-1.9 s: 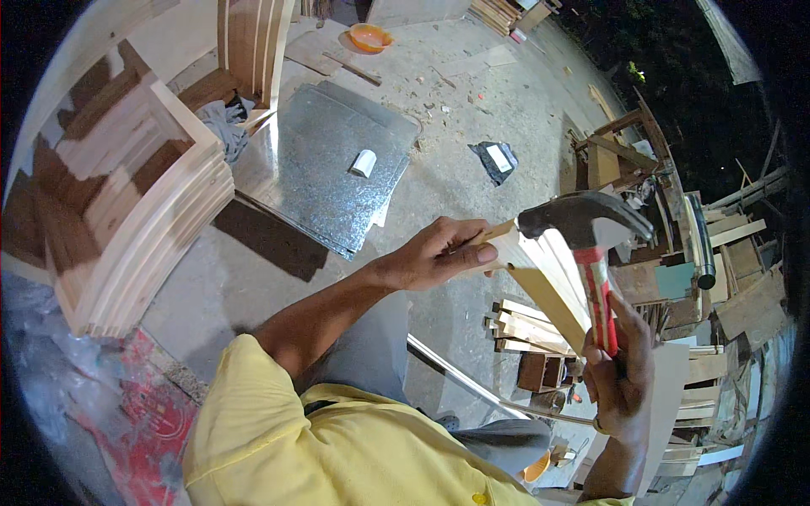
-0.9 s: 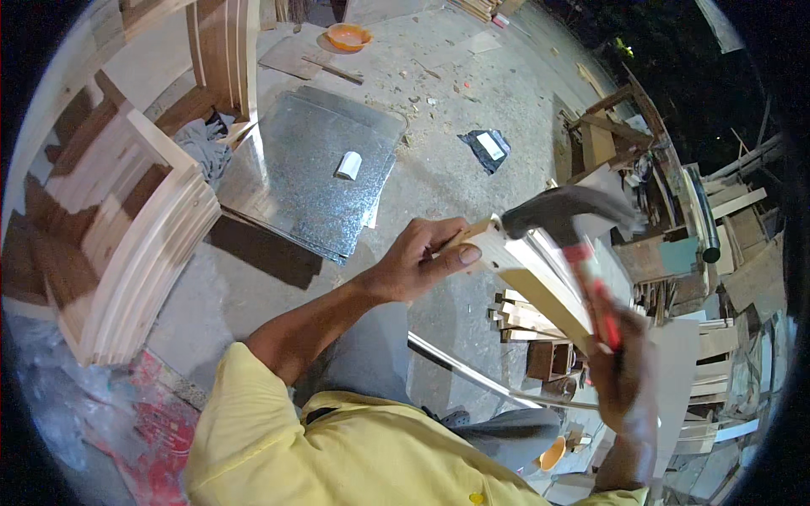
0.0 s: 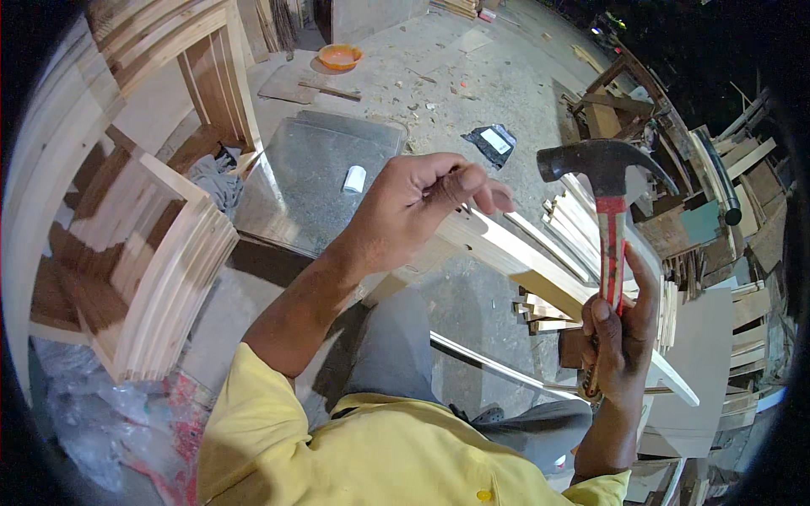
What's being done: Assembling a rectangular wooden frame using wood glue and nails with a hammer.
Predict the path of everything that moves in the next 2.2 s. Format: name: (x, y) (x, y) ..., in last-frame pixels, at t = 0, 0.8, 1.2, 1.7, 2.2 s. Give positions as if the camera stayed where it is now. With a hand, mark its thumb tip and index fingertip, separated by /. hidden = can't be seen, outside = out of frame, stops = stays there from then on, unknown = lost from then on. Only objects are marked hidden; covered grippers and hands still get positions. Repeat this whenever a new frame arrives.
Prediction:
claw hammer with red handle: (611, 238) (620, 222) (617, 213) (632, 204) (590, 220)
steel nail: hidden hidden hidden (500, 199) (473, 206)
left hand: (480, 171)/(481, 206) (496, 169)/(476, 211) (507, 216)/(494, 229) (515, 211)/(498, 220) (456, 255)/(462, 208)
right hand: (600, 299)/(626, 249) (616, 304)/(638, 243) (623, 303)/(637, 234) (647, 284)/(653, 219) (622, 294)/(623, 232)

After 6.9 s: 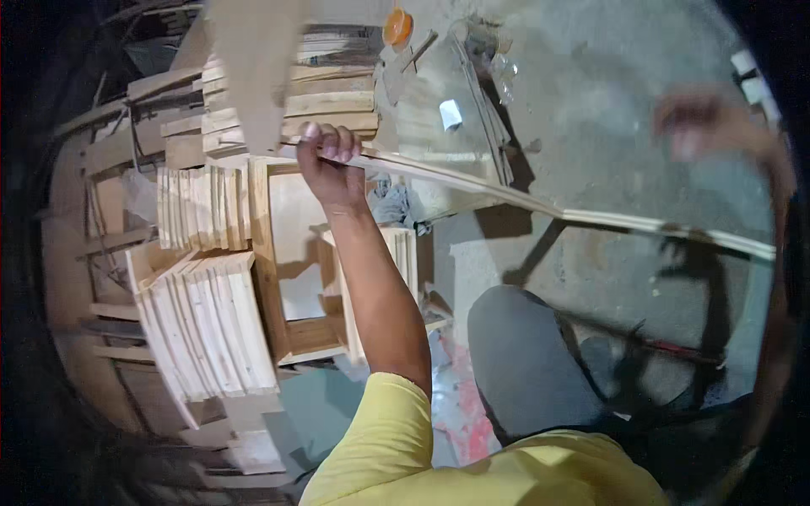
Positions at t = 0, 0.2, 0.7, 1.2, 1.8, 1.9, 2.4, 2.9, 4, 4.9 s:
claw hammer with red handle: (671, 349) (662, 352) (664, 346) (561, 357) (157, 322) (127, 293) (89, 308) (112, 317) (70, 310) (119, 318)
rectangular wooden frame: (443, 177) outside (405, 65) (310, 146) (253, 191) (248, 195) (253, 188) (258, 179) (241, 212) (248, 208)
left hand: (305, 132)/(317, 144) (290, 147)/(324, 146) (287, 185)/(341, 169) (293, 200)/(339, 190) (274, 205)/(323, 188) (278, 201)/(327, 188) (284, 196)/(328, 186) (297, 196)/(322, 176) (290, 215)/(289, 167) (289, 218)/(291, 172)
right hand: (696, 165)/(670, 136) (679, 317)/(684, 306) (677, 356)/(682, 342) (661, 430)/(684, 375) (125, 285)/(118, 240) (79, 260)/(74, 215) (54, 237)/(54, 189) (67, 266)/(57, 203) unknown

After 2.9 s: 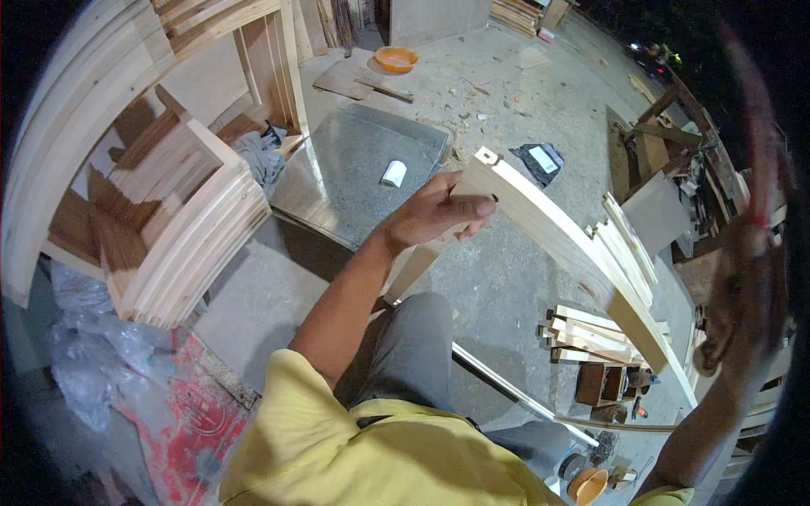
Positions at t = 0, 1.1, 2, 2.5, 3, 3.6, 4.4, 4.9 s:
claw hammer with red handle: (759, 158) (786, 208) (749, 131) (584, 187) (650, 476) (539, 497) stops
rectangular wooden frame: (592, 263) (592, 268) (587, 264) (562, 238) (635, 336) (676, 373) (627, 362) hidden
left hand: (491, 204)/(489, 205) (494, 218)/(505, 183) (494, 219)/(504, 188) (489, 216)/(500, 183) (446, 124)/(447, 76) (621, 291)/(614, 267) (605, 343)/(599, 308) unknown
right hand: (734, 228)/(726, 194) (731, 263)/(711, 235) (680, 253)/(686, 194) (630, 274)/(628, 220) (628, 473)/(637, 470) (601, 458)/(614, 462) (621, 381)/(626, 374) unknown

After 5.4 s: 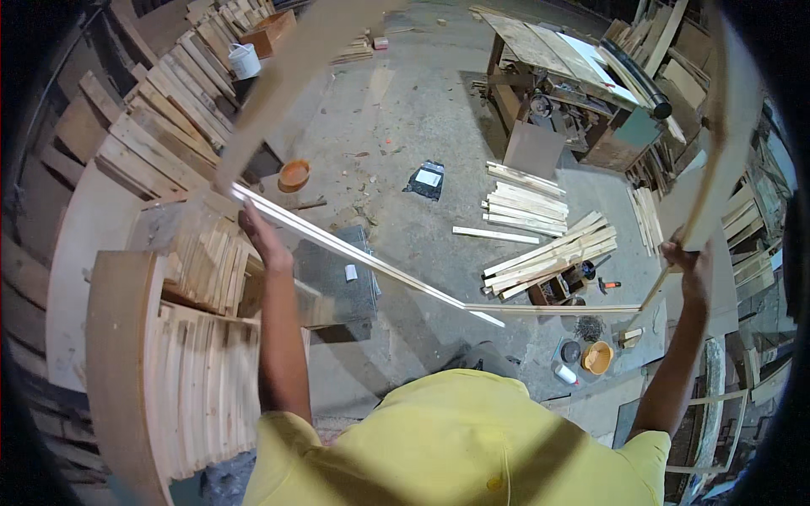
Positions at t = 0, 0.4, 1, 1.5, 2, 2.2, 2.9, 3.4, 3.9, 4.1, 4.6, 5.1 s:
rectangular wooden frame: (462, 306) (441, 144) (415, 70) (412, 97) (417, 66) (416, 33) (418, 38) (429, 40) (402, 35) stops
left hand: (246, 202)/(249, 199) (229, 55)/(254, 57) (270, 54)/(276, 49) (280, 73)/(298, 76) (268, 58)/(284, 59) (268, 51)/(285, 55) (271, 54)/(287, 60) (270, 59)/(282, 65) (279, 47)/(287, 55) (283, 44)/(291, 51) stops
right hand: (664, 246)/(675, 244) (647, 157)/(651, 157) (515, 113)/(517, 113) (493, 116)/(494, 119) (528, 84)/(529, 87) (550, 50)/(545, 49) (524, 46)/(522, 54) (529, 43)/(526, 50) (529, 43)/(526, 48) (526, 41)/(523, 47) stops

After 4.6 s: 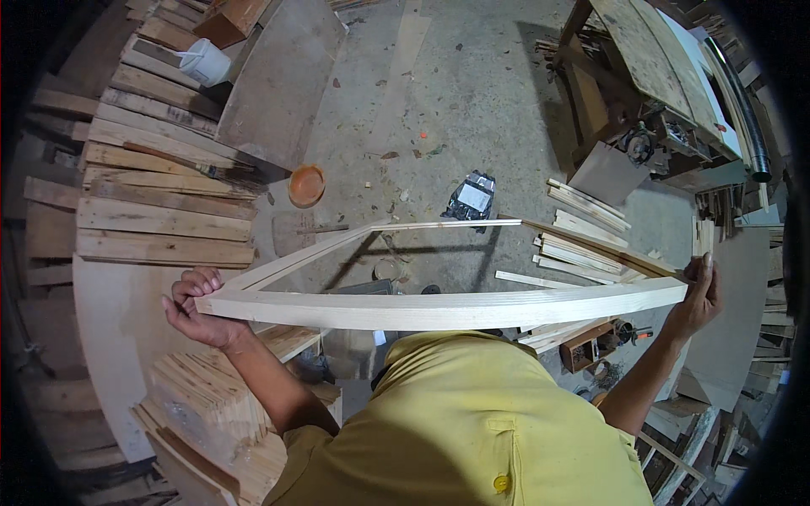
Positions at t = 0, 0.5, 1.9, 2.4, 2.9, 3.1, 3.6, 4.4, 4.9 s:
rectangular wooden frame: (449, 310) (451, 311) (471, 77) (473, 78) (481, 122) (487, 169) (488, 310) (491, 304) (453, 250)
left hand: (166, 295)/(196, 296) (173, 285)/(200, 298) (172, 150)/(184, 161) (170, 174)/(185, 184) (169, 165)/(184, 178) (168, 184)/(183, 198) (177, 296)/(201, 305) (175, 294)/(196, 304) (169, 247)/(190, 259)
right hand: (710, 261)/(697, 259) (710, 256)/(695, 255) (672, 62)/(667, 60) (665, 51)/(661, 50) (691, 116)/(688, 111) (704, 159)/(697, 163) (711, 272)/(700, 274) (712, 270)/(699, 272) (715, 224)/(705, 224)

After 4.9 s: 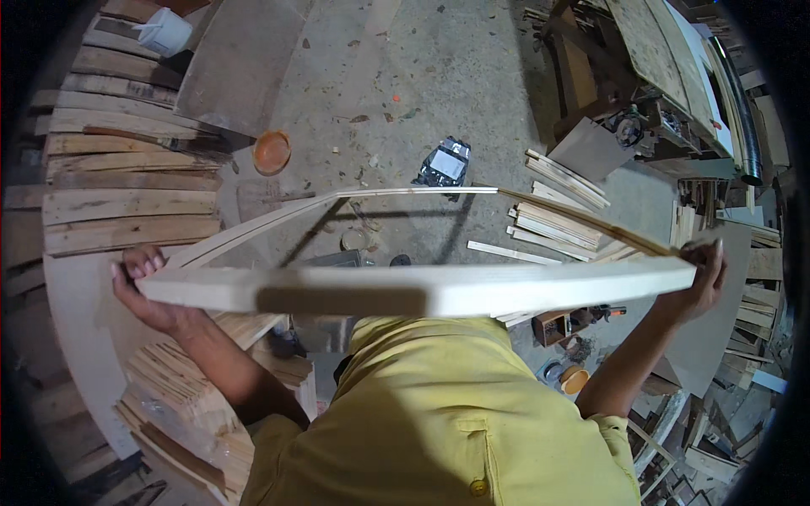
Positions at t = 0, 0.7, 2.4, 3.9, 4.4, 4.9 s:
rectangular wooden frame: (418, 291) (406, 23) outside (579, 13) (559, 4) (531, 8)
left hand: (113, 266)/(135, 276) (106, 120)/(126, 134) (159, 13)/(171, 24) unknown
right hand: (717, 249)/(706, 245) (699, 77)/(693, 71) unknown

